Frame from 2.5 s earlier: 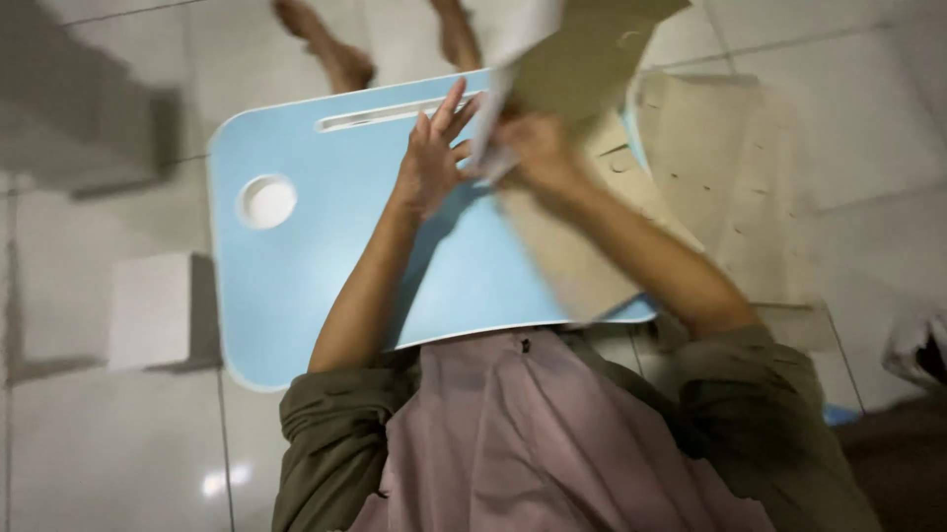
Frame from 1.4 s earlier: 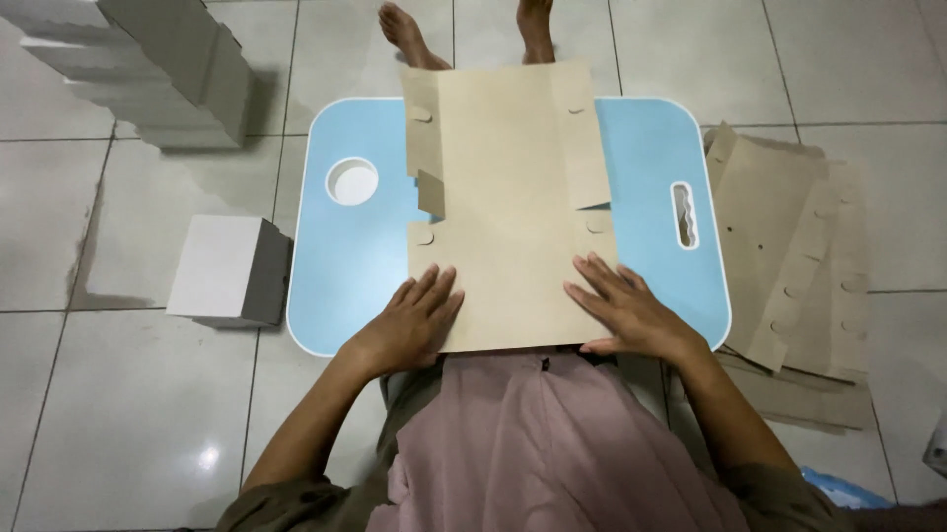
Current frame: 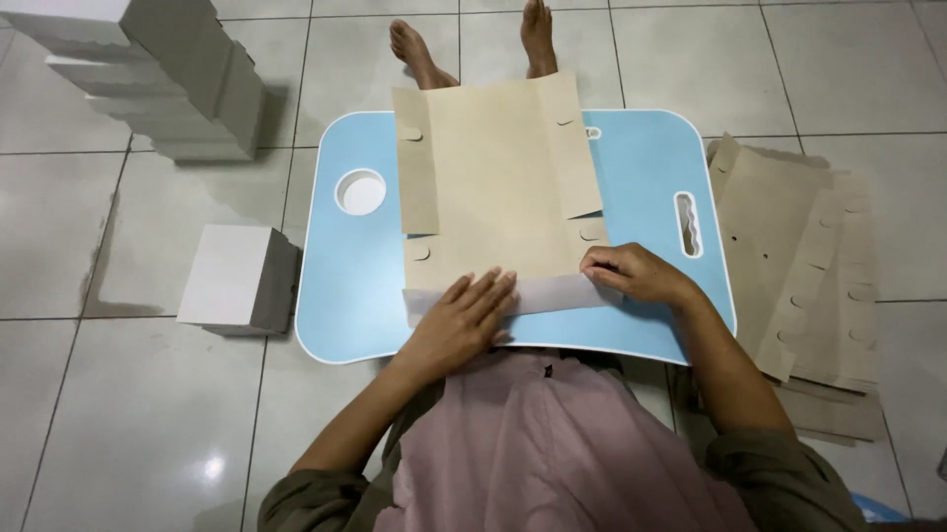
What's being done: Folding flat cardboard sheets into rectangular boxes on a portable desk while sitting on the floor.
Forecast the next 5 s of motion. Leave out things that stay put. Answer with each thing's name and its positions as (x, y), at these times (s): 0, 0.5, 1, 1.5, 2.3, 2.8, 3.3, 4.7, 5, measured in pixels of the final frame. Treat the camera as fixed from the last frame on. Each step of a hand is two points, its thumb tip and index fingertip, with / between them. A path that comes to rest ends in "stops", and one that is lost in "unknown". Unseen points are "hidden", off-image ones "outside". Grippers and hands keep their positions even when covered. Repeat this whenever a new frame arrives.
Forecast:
brown and white cardboard box blank: (503, 199) (518, 199) (518, 225) (519, 190) (519, 182) (519, 182) (525, 177) (530, 197) (528, 204)
left hand: (509, 329)/(514, 293) (511, 361)/(517, 288) (452, 349)/(476, 316) (436, 241)/(425, 256) (515, 231)/(515, 199) (526, 259)/(522, 218) (527, 253)/(522, 212) (530, 276)/(528, 237) (531, 285)/(529, 244)
right hand: (588, 271)/(590, 277) (534, 369)/(534, 285) (579, 357)/(572, 319) (617, 233)/(619, 212) (590, 183)/(602, 157) (574, 212)/(566, 204) (545, 320)/(517, 299) (548, 250)/(538, 230) (548, 257)/(536, 240)

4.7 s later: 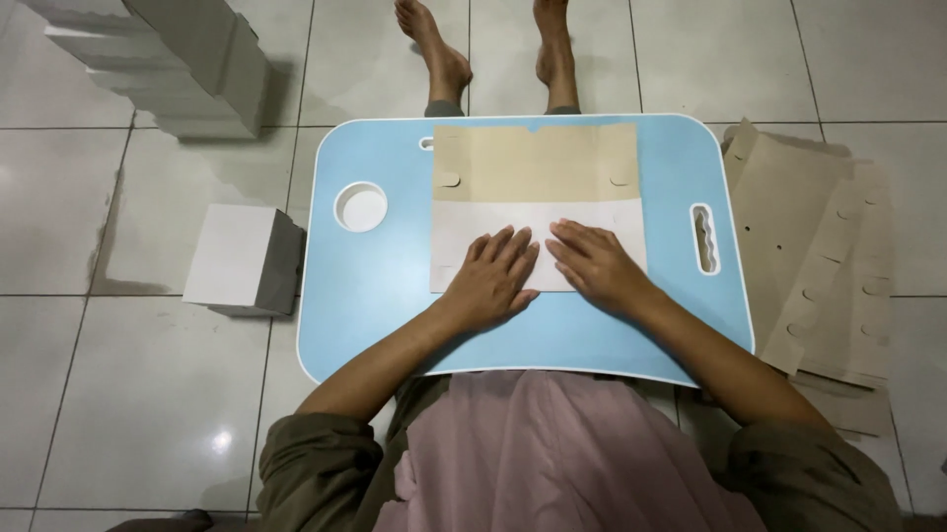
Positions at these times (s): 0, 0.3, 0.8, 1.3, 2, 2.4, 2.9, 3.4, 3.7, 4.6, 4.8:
brown and white cardboard box blank: (537, 207) (535, 214) (535, 224) (533, 224) (532, 250) (533, 251) (532, 248) (533, 248) (535, 253) (525, 235) (526, 235)
left hand: (537, 291)/(535, 248) (537, 300)/(535, 256) (540, 301)/(546, 266) (537, 303)/(547, 266) (516, 244)/(510, 201) (494, 248)/(477, 201) (500, 246)/(490, 202) (492, 236)/(481, 192) (522, 255)/(522, 210) (501, 266)/(492, 217) (508, 266)/(497, 217)
right hand: (556, 263)/(545, 243) (555, 271)/(543, 252) (539, 220)/(530, 208) (531, 163)/(534, 141) (524, 230)/(520, 211) (552, 230)/(565, 191) (559, 227)/(570, 191) (573, 222)/(591, 185) (551, 237)/(571, 200) (542, 225)/(563, 190) (514, 234)/(524, 197)

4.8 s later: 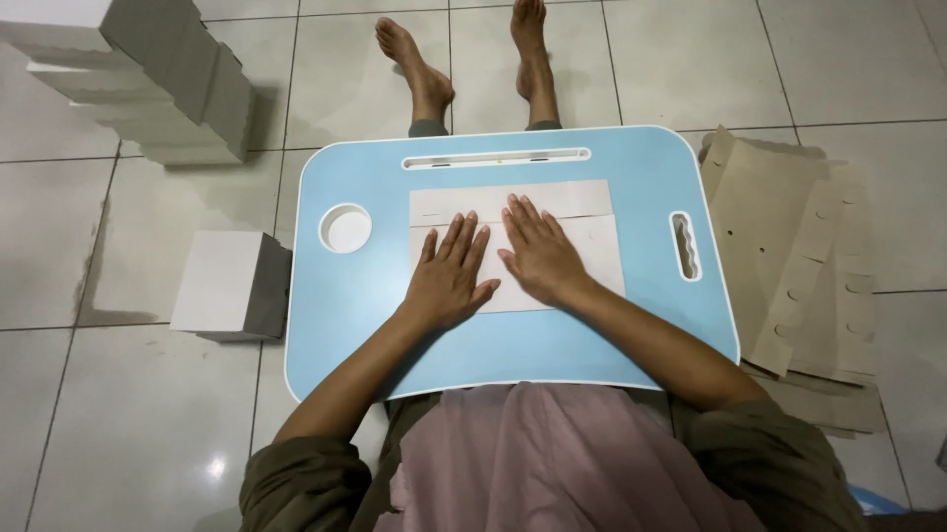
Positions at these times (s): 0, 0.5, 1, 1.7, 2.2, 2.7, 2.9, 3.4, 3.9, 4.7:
left hand: (496, 279)/(484, 232) (526, 259)/(515, 212) (485, 257)/(468, 214) (467, 269)/(458, 227) (465, 315)/(457, 318) (468, 347)/(458, 357) (472, 373)/(460, 352) (448, 378)/(446, 334) (460, 348)/(455, 356) (486, 376)/(514, 355)
right hand: (501, 247)/(510, 211) (538, 235)/(541, 199) (505, 249)/(509, 210) (555, 240)/(567, 227) (607, 305)/(605, 303) (594, 350)/(586, 346) (588, 361)/(580, 342) (617, 349)/(621, 319) (615, 325)/(620, 333) (564, 345)/(544, 337)

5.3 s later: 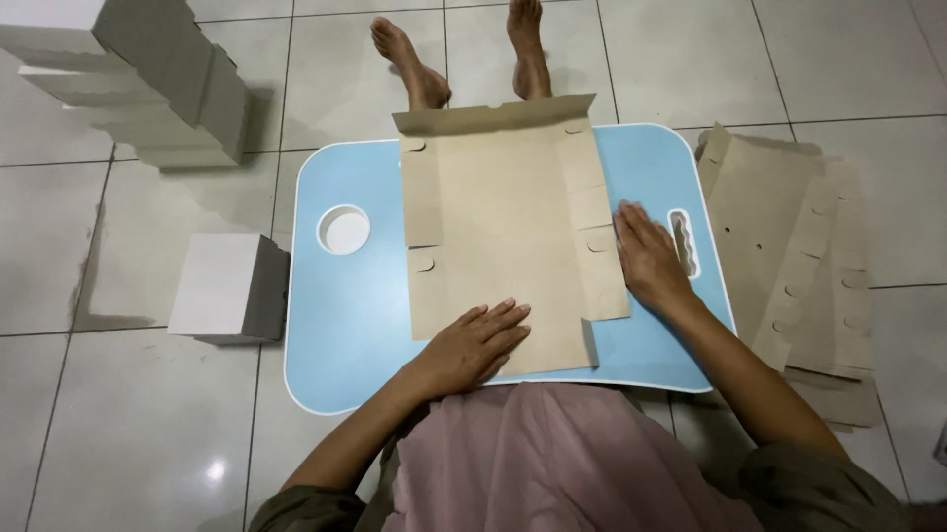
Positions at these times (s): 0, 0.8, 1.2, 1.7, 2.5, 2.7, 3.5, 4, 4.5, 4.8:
left hand: (504, 357)/(524, 332) (402, 280)/(388, 243) (455, 273)/(448, 229) (521, 282)/(517, 232) (465, 225)/(470, 192) (409, 193)/(400, 166) (444, 173)/(415, 153) (465, 172)/(451, 135) (420, 197)/(407, 159) (479, 360)/(471, 296)
right hand: (624, 247)/(618, 214) (561, 255)/(563, 219) (559, 255)/(560, 220) (586, 213)/(592, 185) (523, 189)/(532, 170) (532, 161)/(531, 140) (545, 152)/(597, 97) (509, 158)/(526, 123) (580, 170)/(574, 140) (572, 356)/(576, 281)

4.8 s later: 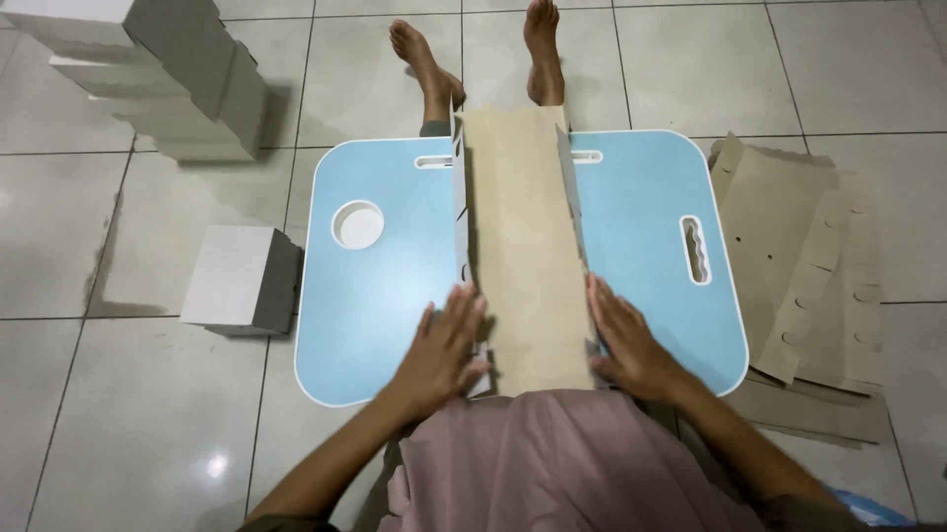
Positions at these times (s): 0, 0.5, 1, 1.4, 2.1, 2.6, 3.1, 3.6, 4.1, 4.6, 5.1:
brown and white cardboard box blank: (521, 248) (518, 225) (519, 223) (518, 227) (513, 229) (503, 223) (494, 218) stops
left hand: (489, 359)/(482, 295) (500, 335)/(502, 286) (481, 345)/(488, 334) (466, 319)/(460, 324) (448, 316)/(448, 306) (556, 352)/(550, 322) (552, 325)/(555, 301) stops
right hand: (582, 357)/(587, 282) (563, 351)/(576, 282) (579, 351)/(576, 334) (586, 326)/(589, 322) (606, 308)/(598, 285) (569, 309)/(558, 288) (577, 308)/(573, 276) (576, 306)/(578, 276) (559, 312)/(563, 296) (563, 305)/(559, 293) (565, 303)/(568, 284)

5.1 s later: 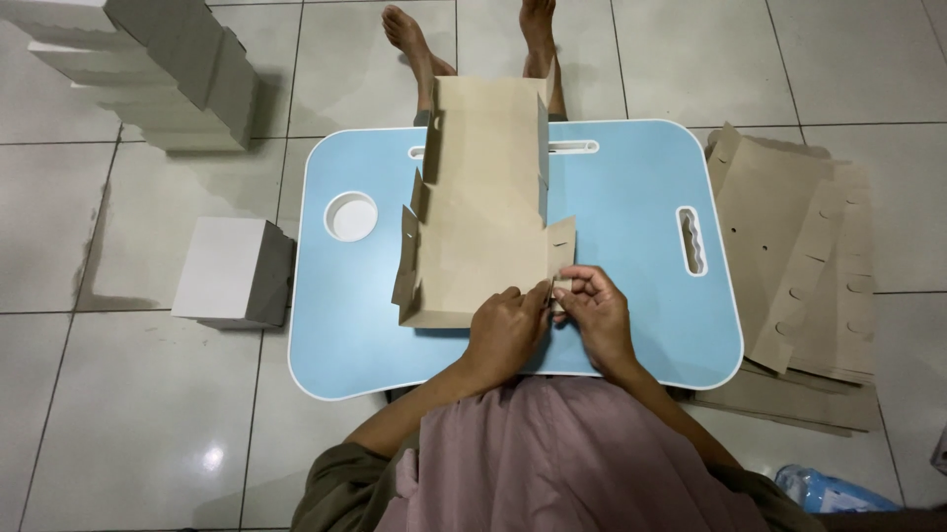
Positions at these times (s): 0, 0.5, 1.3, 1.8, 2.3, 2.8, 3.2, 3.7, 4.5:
brown and white cardboard box blank: (484, 205) (484, 209) (501, 206) (519, 185) (532, 194) (526, 191) (513, 191) (503, 204) (501, 222)
left hand: (544, 310)/(544, 284) (550, 319)/(555, 280) (451, 282)/(457, 271) (465, 283)/(457, 242) (495, 274)/(473, 225) (492, 272)/(468, 228) (472, 274)/(472, 246) (443, 291)/(453, 266) (548, 183)/(528, 187)
right hand: (557, 292)/(560, 273) (558, 291)/(550, 270) (565, 285)/(568, 277) (488, 300)/(475, 282) (508, 294)/(515, 255) (496, 294)/(491, 270) (482, 310)/(464, 293) (594, 224)/(584, 209) (578, 250)/(583, 267)

